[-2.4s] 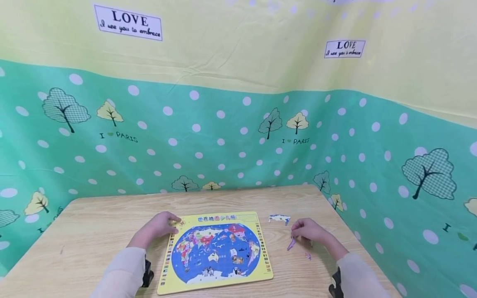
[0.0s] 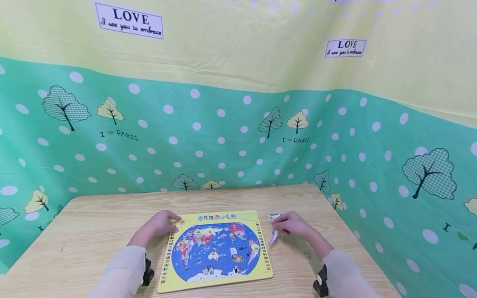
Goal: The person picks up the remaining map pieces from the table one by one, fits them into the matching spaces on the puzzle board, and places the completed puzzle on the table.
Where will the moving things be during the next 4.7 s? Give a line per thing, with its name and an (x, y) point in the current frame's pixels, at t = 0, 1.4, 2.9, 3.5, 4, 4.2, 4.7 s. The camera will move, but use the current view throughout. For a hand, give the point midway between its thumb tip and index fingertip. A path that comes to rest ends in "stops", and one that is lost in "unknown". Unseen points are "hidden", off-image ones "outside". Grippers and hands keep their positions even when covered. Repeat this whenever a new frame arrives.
long pink map piece: (274, 237) (258, 247) (252, 255) stops
right hand: (270, 227) (253, 237) (247, 248) stops

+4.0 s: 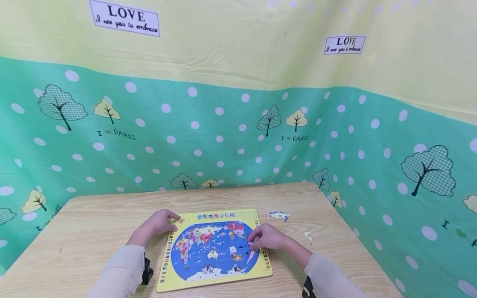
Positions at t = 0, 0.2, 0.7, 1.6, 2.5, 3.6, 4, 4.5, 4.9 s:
right hand: (246, 249) (246, 249) (247, 249) (247, 250) (264, 236) (295, 230) (303, 231) (305, 233) (306, 235)

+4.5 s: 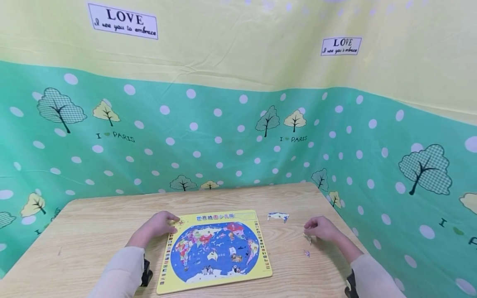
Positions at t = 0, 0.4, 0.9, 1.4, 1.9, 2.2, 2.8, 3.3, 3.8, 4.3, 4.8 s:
pale yellow map piece: (308, 238) (307, 237) (307, 236) (307, 236) (306, 236) (306, 235) (306, 236) (305, 236) (302, 233) (300, 231) (295, 229)
right hand: (304, 233) (305, 235) (304, 236) (304, 236) (304, 236) (303, 236) (303, 236) (303, 235) (301, 231) (298, 228) (294, 225)

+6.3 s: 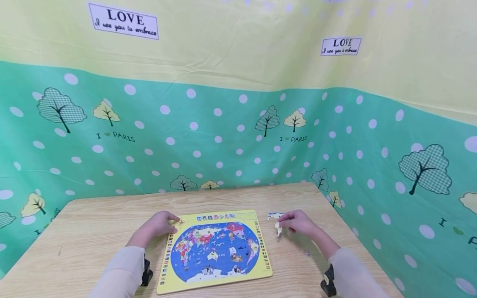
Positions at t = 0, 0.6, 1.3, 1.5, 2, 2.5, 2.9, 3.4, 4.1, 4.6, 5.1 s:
pale yellow map piece: (279, 228) (272, 231) (265, 235) (263, 238) (257, 240) (256, 243) (255, 244) (255, 244) (253, 246) stops
right hand: (277, 225) (270, 227) (262, 232) (260, 234) (255, 238) (254, 241) (253, 242) (253, 244) (252, 245) (251, 247) (250, 249)

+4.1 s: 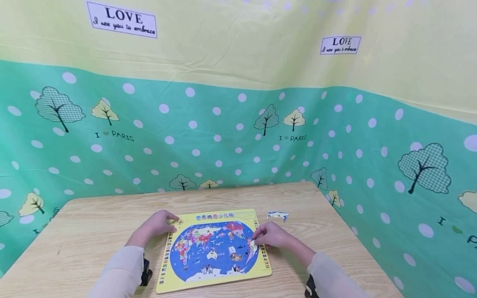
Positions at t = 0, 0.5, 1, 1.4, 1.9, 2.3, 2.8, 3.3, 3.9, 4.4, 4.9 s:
tiny pink map piece: (306, 252) (306, 252) (306, 252) (306, 252) (306, 252) (306, 252) (306, 252) (306, 252) (307, 251) (306, 251) (297, 247)
right hand: (251, 244) (251, 246) (250, 249) (250, 249) (250, 249) (253, 246) (273, 239) (296, 246) (307, 257) (305, 257) (296, 251)

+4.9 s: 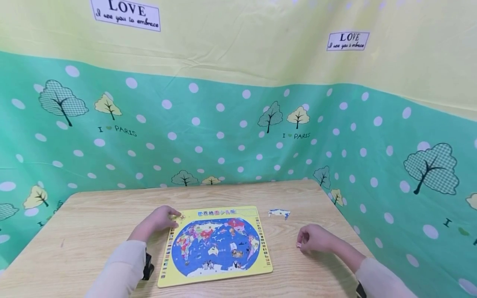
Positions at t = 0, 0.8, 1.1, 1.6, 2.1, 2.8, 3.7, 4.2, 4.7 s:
tiny pink map piece: (299, 245) (278, 235) (272, 235) (263, 234) (257, 235) (252, 236) stops
right hand: (297, 249) (276, 240) (271, 239) (263, 238) (256, 239) (250, 239) stops

